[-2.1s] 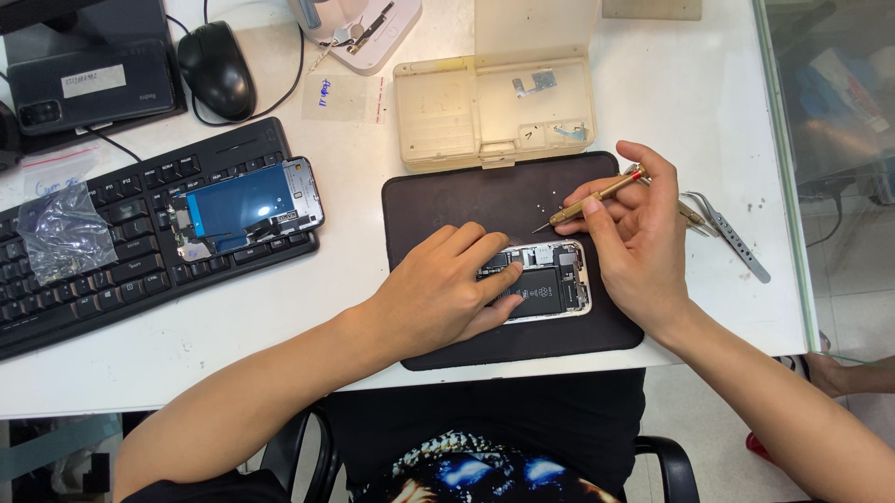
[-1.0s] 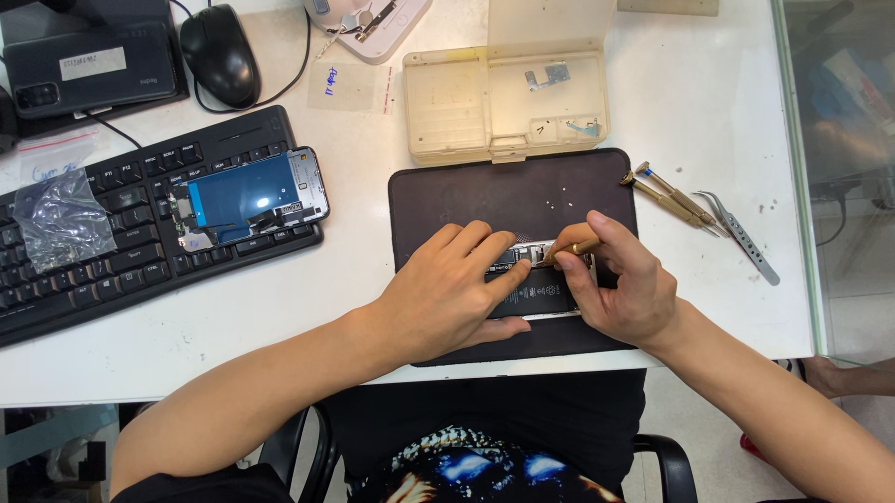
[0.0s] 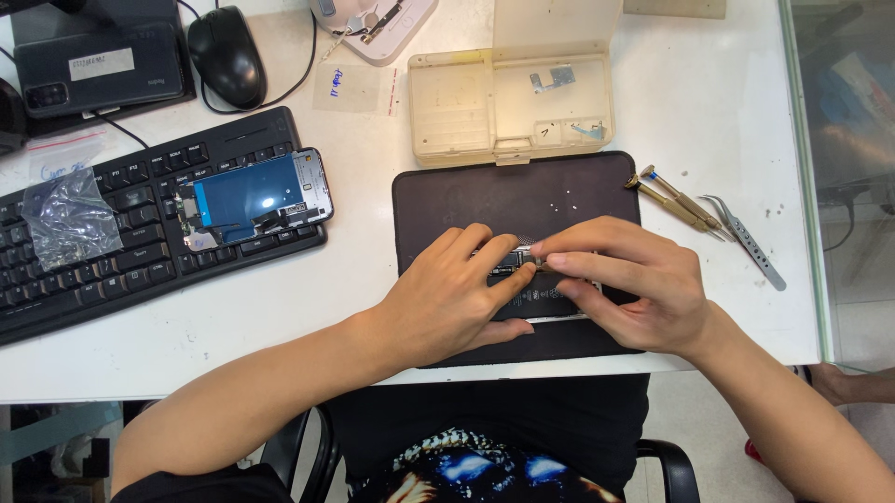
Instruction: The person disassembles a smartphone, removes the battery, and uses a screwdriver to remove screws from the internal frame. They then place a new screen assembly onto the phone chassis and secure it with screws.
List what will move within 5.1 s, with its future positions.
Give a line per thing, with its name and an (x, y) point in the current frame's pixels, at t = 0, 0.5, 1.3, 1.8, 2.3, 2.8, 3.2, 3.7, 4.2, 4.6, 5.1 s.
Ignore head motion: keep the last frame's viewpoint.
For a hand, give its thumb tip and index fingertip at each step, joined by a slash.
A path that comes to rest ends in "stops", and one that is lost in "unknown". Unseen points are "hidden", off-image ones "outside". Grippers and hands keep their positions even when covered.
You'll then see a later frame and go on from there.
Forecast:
brass screwdriver with red neck: (543, 261) (542, 263) (545, 263) (547, 262) (548, 261) (548, 261) (545, 261) (549, 261) (673, 165) (637, 163) (641, 169)
right hand: (559, 284)/(553, 262) (552, 288)/(550, 266) (557, 279)/(553, 256) (548, 273)/(550, 245) (546, 275)/(544, 245) (545, 274)/(547, 243) (545, 274)/(542, 247) (547, 276)/(546, 248) (648, 175)/(727, 114) (622, 170)/(679, 112) (624, 166)/(677, 109)

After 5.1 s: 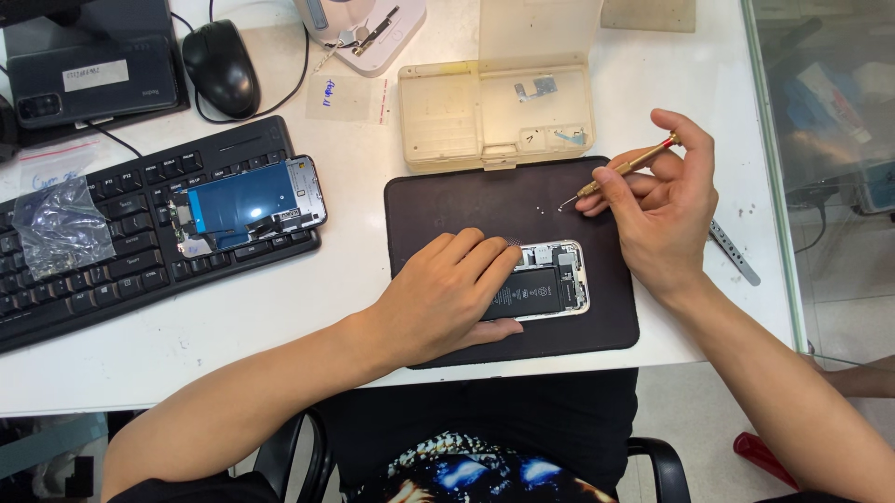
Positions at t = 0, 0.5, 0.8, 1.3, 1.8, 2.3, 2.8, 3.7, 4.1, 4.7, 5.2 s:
brass screwdriver with red neck: (622, 170) (611, 192) (610, 194) (611, 192) (611, 192) (610, 192) (610, 191) (561, 249) (547, 253) (517, 260) (515, 256)
left hand: (512, 336)/(510, 253) (520, 346)/(511, 244) (509, 337)/(514, 245) (510, 336)/(514, 245) (512, 336)/(514, 247) (511, 336)/(515, 245) (510, 336)/(515, 244) (512, 337)/(517, 237) (512, 338)/(517, 235) (513, 335)/(516, 222) (513, 334)/(515, 216)
right hand: (606, 168)/(653, 113) (601, 196)/(641, 140) (596, 198)/(636, 142) (600, 189)/(637, 135) (600, 188)/(637, 136) (599, 189)/(637, 134) (599, 191)/(639, 135) (547, 260)/(572, 212) (537, 265)/(554, 224) (536, 276)/(519, 249) (534, 276)/(520, 241)

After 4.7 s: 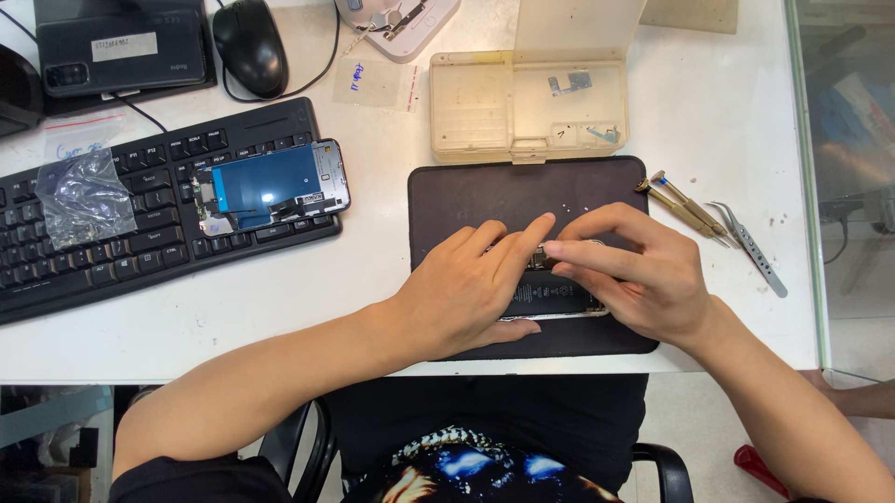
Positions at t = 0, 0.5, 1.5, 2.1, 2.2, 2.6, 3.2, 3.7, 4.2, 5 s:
open white phone chassis with battery: (543, 281) (543, 281) (542, 281) (528, 277) (528, 277) (528, 277) (528, 277) (528, 277) (528, 277) (440, 278)
blue-backed phone screen assembly: (273, 186) (273, 186) (273, 186) (273, 186) (273, 186) (257, 187) (259, 196) (371, 316) (503, 363) (603, 323)
brass screwdriver with red neck: (544, 257) (543, 253) (539, 258) (697, 239) (668, 255) (673, 227) (683, 229) stops
left hand: (531, 333)/(543, 218) (531, 332)/(543, 212) (531, 333)/(546, 210) (517, 336)/(522, 219) (448, 297)/(445, 198) (257, 249)/(222, 152) (248, 254)/(221, 160) (346, 355)/(292, 240) (467, 413)/(435, 282) (417, 329)/(424, 221)
right hand: (559, 275)/(546, 246) (558, 275)/(549, 238) (546, 269)/(537, 248) (665, 243)/(694, 182) (649, 259)/(660, 210) (664, 227)/(673, 196) (687, 225)/(694, 200) (608, 304)/(605, 269) (575, 345)/(557, 311) (653, 351)/(659, 304)

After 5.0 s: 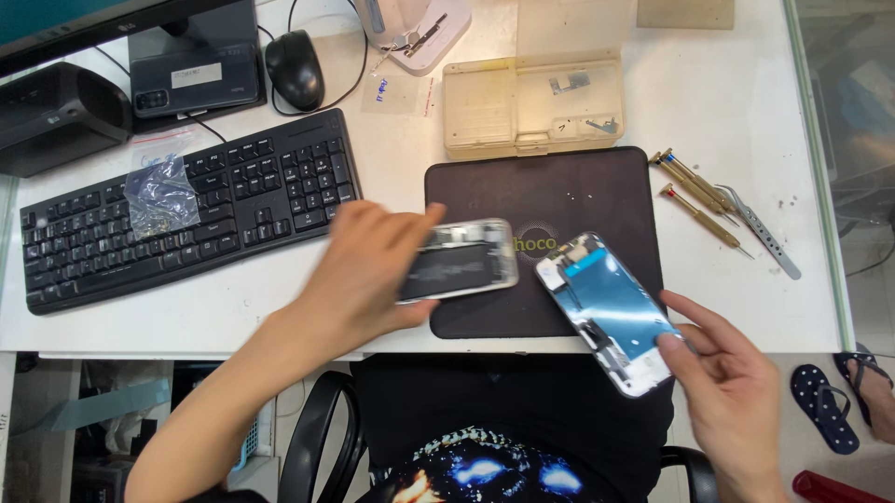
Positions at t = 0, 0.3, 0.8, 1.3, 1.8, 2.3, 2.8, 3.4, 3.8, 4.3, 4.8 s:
open white phone chassis with battery: (445, 261) (290, 189) (298, 173) (307, 174) stops
blue-backed phone screen assembly: (608, 313) (535, 288) (512, 277) (514, 269) (516, 266) (518, 271) (516, 274) (516, 276) (517, 276) (512, 278) (520, 277)
brass screwdriver with dark neck: (691, 189) (691, 189) (691, 189) (683, 179) (672, 168) (625, 131) (542, 163) (535, 171) (510, 193) (525, 177) (543, 158)
brass screwdriver with blue neck: (701, 184) (701, 184) (701, 184) (701, 184) (677, 159) (680, 164) (685, 170) stops
left hand: (426, 309)/(430, 210) (299, 239)/(252, 148) (303, 221)/(259, 143) (466, 257)/(465, 197) (510, 284)/(501, 202) (506, 291)/(502, 213) (502, 297)/(497, 226) (502, 300)/(498, 225) (502, 296)/(494, 225) (500, 293)/(491, 227) (500, 216)/(495, 189)
right hand: (661, 342)/(668, 297) (565, 357)/(578, 285) (528, 366)/(545, 293) (708, 192)/(711, 179) (674, 189)/(683, 173) (650, 115)/(659, 111) (542, 189)/(555, 119) (534, 202)/(542, 140) (532, 212)/(552, 203) (547, 215)/(501, 160) (546, 182)/(538, 94)

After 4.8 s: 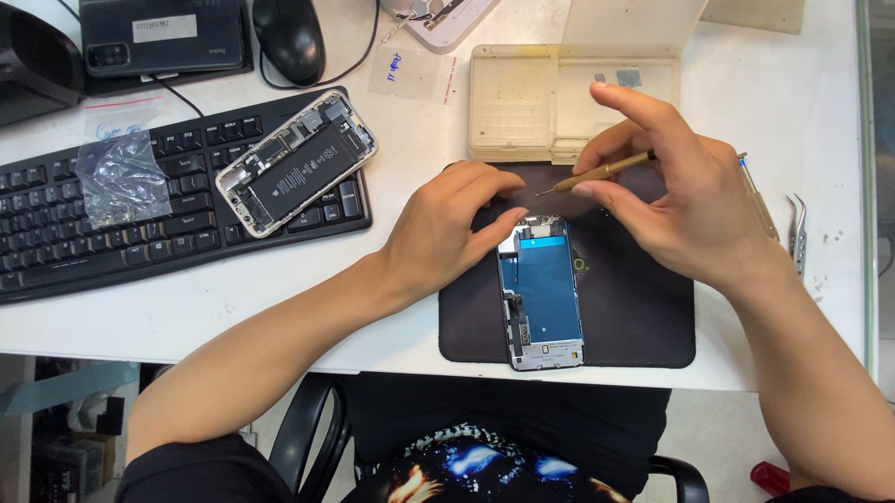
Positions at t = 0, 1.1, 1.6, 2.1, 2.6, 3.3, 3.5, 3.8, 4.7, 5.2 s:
brass screwdriver with dark neck: (598, 173) (619, 202) (614, 204) hidden hidden (619, 203) (605, 177) (578, 170) (600, 183) (599, 192)
left hand: (521, 220)/(517, 188) (521, 283)/(537, 231) (526, 298)/(538, 233) (526, 291)/(540, 230) (527, 289)/(536, 233) (520, 265)/(529, 225) (512, 219)/(508, 204) (513, 224)/(512, 196) (503, 232)/(517, 197) (514, 273)/(511, 216)
right hand: (582, 190)/(594, 88) (608, 220)/(594, 137) (601, 223)/(587, 138) (564, 237)/(571, 209) (574, 244)/(537, 184) (602, 223)/(590, 129) (582, 191)/(586, 103) (561, 180)/(564, 109) (581, 194)/(585, 115) (575, 209)/(597, 134)

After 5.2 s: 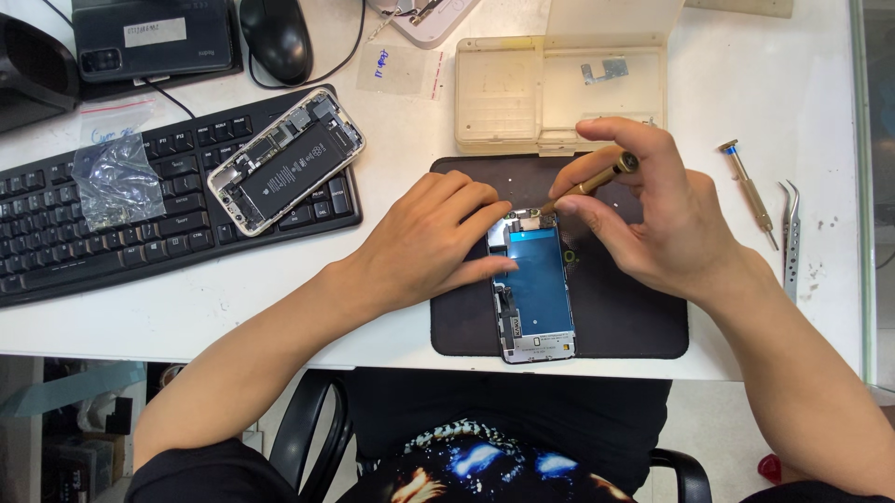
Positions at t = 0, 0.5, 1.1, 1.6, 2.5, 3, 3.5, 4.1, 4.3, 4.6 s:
brass screwdriver with dark neck: (589, 183) (544, 204) (542, 201) (500, 234) (560, 193) (566, 169) (614, 150) (665, 147) (755, 181) (744, 231)
left hand: (507, 267)/(504, 210) (502, 268)/(495, 236) (499, 265)/(495, 235) (492, 251)/(487, 236) (494, 245)/(491, 225) (501, 212)/(497, 200) (479, 211)/(491, 192) (474, 215)/(487, 195) (474, 209)/(483, 192) (483, 205)/(474, 198)
right hand: (566, 201)/(585, 124) (532, 222)/(529, 152) (530, 218)/(526, 151) (517, 227)/(525, 217) (548, 211)/(531, 121) (549, 184)/(544, 95) (590, 162)/(600, 67) (653, 154)/(676, 99) (751, 195)/(759, 188) (732, 232)/(738, 223)

